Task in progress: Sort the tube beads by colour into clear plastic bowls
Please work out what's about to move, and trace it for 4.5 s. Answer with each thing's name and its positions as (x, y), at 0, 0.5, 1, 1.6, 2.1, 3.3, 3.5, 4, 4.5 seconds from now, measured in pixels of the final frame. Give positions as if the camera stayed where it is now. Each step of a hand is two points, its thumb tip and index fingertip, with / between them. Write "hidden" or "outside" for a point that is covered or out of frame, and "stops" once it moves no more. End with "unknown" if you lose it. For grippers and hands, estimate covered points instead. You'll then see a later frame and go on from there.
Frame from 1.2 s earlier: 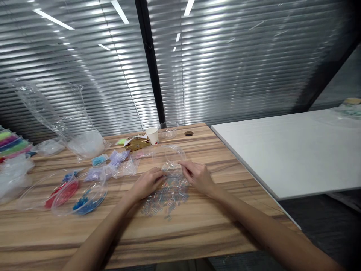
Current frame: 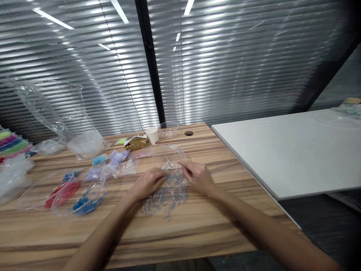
left hand: (165, 178)/(169, 178) (165, 177)/(167, 177) (160, 170)/(160, 170) (155, 172)/(157, 174) (160, 176)/(160, 176) (156, 180)/(158, 178) (156, 181)/(158, 179) (158, 177)/(161, 180) (158, 177)/(160, 179)
right hand: (184, 168)/(178, 164) (184, 168)/(178, 164) (187, 165)/(181, 160) (191, 161)/(184, 156) stops

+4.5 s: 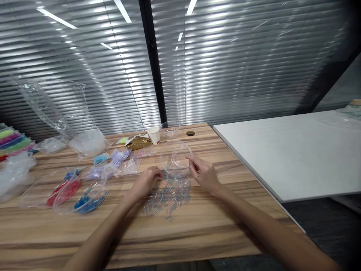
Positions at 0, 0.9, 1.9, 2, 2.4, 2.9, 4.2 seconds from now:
clear plastic bowl: (176, 158) (172, 161) (168, 165) (168, 165) (173, 160) (178, 158) (178, 160)
left hand: (160, 177)/(162, 179) (160, 168)/(162, 171) (165, 174)/(169, 173) (164, 174)/(168, 172) (161, 169)/(165, 168) (163, 175)/(163, 177) (166, 177)/(167, 177)
right hand: (192, 164)/(186, 159) (189, 167)/(182, 162) (187, 172)/(179, 167) (187, 171)/(179, 168) (190, 166)/(183, 162) (192, 164)/(186, 160) (190, 166)/(184, 163)

